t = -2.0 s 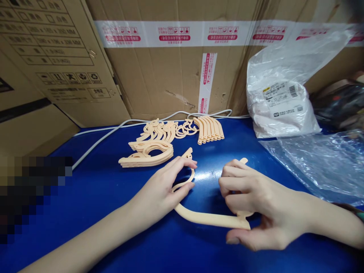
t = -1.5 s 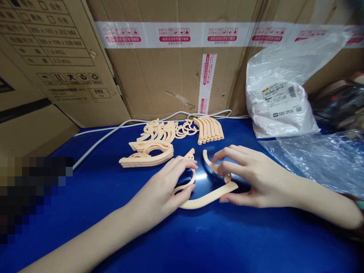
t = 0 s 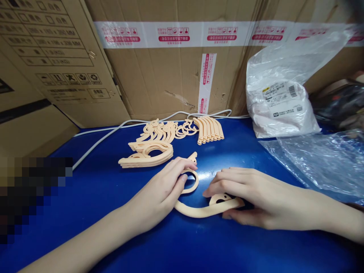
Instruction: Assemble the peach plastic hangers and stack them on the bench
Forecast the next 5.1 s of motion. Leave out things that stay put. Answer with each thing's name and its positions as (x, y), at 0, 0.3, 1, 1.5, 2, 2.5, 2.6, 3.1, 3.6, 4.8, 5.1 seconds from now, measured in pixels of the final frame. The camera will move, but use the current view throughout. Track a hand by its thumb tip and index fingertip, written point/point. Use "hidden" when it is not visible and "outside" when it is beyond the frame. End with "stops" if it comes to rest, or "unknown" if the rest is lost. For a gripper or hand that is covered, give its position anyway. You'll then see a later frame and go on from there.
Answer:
peach folding plastic hanger: (193, 206) (196, 197) (199, 196) (200, 195) (208, 190) (199, 204) (198, 202) (196, 189) (197, 182) (156, 147) (148, 147)
left hand: (187, 175)/(199, 172) (185, 177)/(199, 174) (190, 183)/(203, 180) (183, 189)/(205, 178) (190, 198)/(203, 172) (205, 230)/(203, 171) (206, 231)/(203, 171) (197, 207)/(199, 168) (193, 200)/(197, 160) (154, 160)/(159, 128) (144, 155)/(147, 133)
right hand: (229, 211)/(209, 202) (231, 199)/(207, 189) (220, 191)/(203, 169) (219, 187)/(207, 168) (217, 193)/(204, 174) (226, 225)/(197, 201) (230, 216)/(198, 202) (220, 179)/(207, 170) (219, 169)/(210, 162) (218, 181)/(205, 167) (216, 187)/(203, 173)

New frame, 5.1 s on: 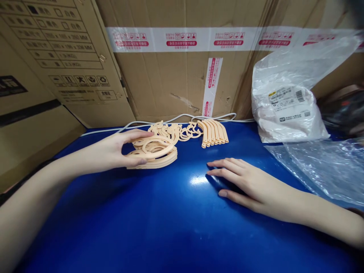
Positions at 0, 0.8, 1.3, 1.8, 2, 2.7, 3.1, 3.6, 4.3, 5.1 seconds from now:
left hand: (149, 157)/(152, 134) (152, 163)/(157, 137) (152, 163)/(157, 137) (137, 145)/(138, 136) (141, 146)/(141, 139) (139, 144)/(140, 141) (141, 143)/(142, 141) (127, 133)/(135, 128) (200, 210)/(203, 173) (200, 208)/(201, 173)
right hand: (221, 192)/(207, 177) (222, 192)/(207, 177) (222, 192)/(208, 177) (222, 192)/(208, 178) (222, 192)/(209, 178) (222, 192)/(208, 179) (222, 192)/(208, 179) (222, 192)/(209, 179) (220, 190)/(211, 166) (196, 137)/(195, 135)

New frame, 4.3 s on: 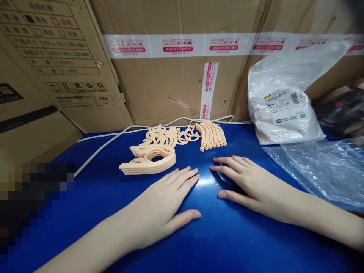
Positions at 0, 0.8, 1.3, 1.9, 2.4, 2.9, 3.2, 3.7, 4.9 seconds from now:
peach plastic hanger hook: hidden (192, 129) (189, 128) (213, 199) (220, 185) (219, 175) (215, 170) (209, 166) (217, 171)
curved peach plastic hanger arm: (221, 133) (221, 133) (221, 133) (221, 133) (221, 133) (221, 133) (221, 135) (219, 164) (177, 241)
left hand: (199, 217)/(202, 178) (200, 215)/(200, 178) (198, 214)/(200, 180) (183, 184)/(202, 174) (197, 192)/(198, 188) (201, 191)/(199, 188) (196, 187)/(195, 184) (192, 182)/(191, 179) (209, 210)/(192, 195)
right hand: (219, 195)/(210, 171) (194, 141)/(193, 139) (187, 136)/(191, 139) (234, 198)/(227, 201) (231, 166)/(223, 164) (224, 156)/(216, 136) (226, 147)/(218, 135) (228, 169)/(216, 167) (209, 181)/(212, 187)

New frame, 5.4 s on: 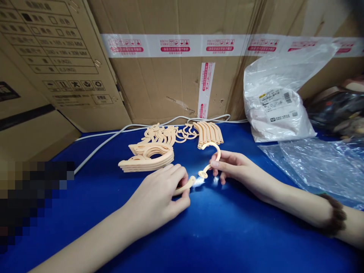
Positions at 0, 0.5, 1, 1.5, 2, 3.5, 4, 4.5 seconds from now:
peach plastic hanger hook: (217, 157) (215, 162) (216, 162) (215, 162) (216, 163) (215, 166) stops
curved peach plastic hanger arm: (175, 193) (181, 191) (184, 185) (181, 185) (177, 182) (178, 186) stops
left hand: (185, 189)/(182, 191) (190, 191)/(186, 193) (191, 188)/(191, 191) (195, 192)/(194, 195) (196, 193)/(197, 192) (197, 196)/(195, 196) (197, 195)/(195, 196) (192, 193)/(191, 197)
right hand: (210, 165)/(211, 168) (210, 168)/(207, 156) (211, 169)/(212, 160) (210, 171)/(212, 161) (210, 173)/(212, 162) (208, 174)/(204, 162) stops

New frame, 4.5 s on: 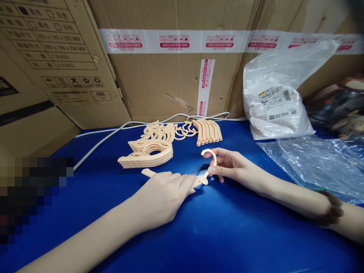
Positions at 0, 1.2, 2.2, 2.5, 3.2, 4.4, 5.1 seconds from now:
peach plastic hanger hook: (214, 162) (215, 163) (203, 155) (203, 158) (199, 158) (195, 157) (196, 160)
curved peach plastic hanger arm: (175, 181) (171, 183) (175, 201) (176, 205) (176, 201) (171, 200) (172, 199)
curved peach plastic hanger arm: (217, 128) (217, 128) (216, 128) (230, 141) (222, 184) (217, 169) (217, 179)
left hand: (190, 188)/(189, 192) (188, 193)/(188, 191) (200, 179)/(203, 171) (201, 182)/(202, 179) (200, 176)/(196, 180) (197, 172)/(196, 177) (197, 170)/(201, 172)
right hand: (207, 170)/(202, 159) (208, 171)/(199, 149) (220, 147)/(219, 137) (225, 143)/(225, 136) (228, 189)/(229, 187) (220, 174)/(214, 172) (213, 184)/(204, 181)

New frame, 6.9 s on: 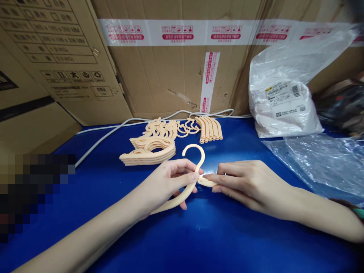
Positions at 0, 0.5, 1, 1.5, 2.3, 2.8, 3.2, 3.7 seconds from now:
peach plastic hanger hook: (202, 155) (203, 156) (204, 157) (207, 162) (206, 164) (204, 160) (214, 150) (219, 152)
curved peach plastic hanger arm: (175, 201) (176, 200) (178, 199) (180, 201) (181, 202) (187, 204) (199, 198) (206, 188)
curved peach plastic hanger arm: (222, 183) (222, 184) (221, 186) (222, 187) (218, 163) (210, 160) (218, 150) (222, 150)
left hand: (205, 175)/(203, 178) (204, 176)/(203, 177) (204, 178)/(211, 178) (205, 182)/(211, 188) (209, 183)/(206, 197) (210, 190)/(210, 202) (213, 203)/(214, 200) (203, 192)/(204, 190)
right hand: (218, 188)/(207, 184) (216, 189)/(210, 188) (216, 190)/(212, 193) (218, 193)/(210, 193) (220, 180)/(212, 178) (218, 186)/(206, 175) (221, 166)/(223, 170) (232, 164)/(229, 166)

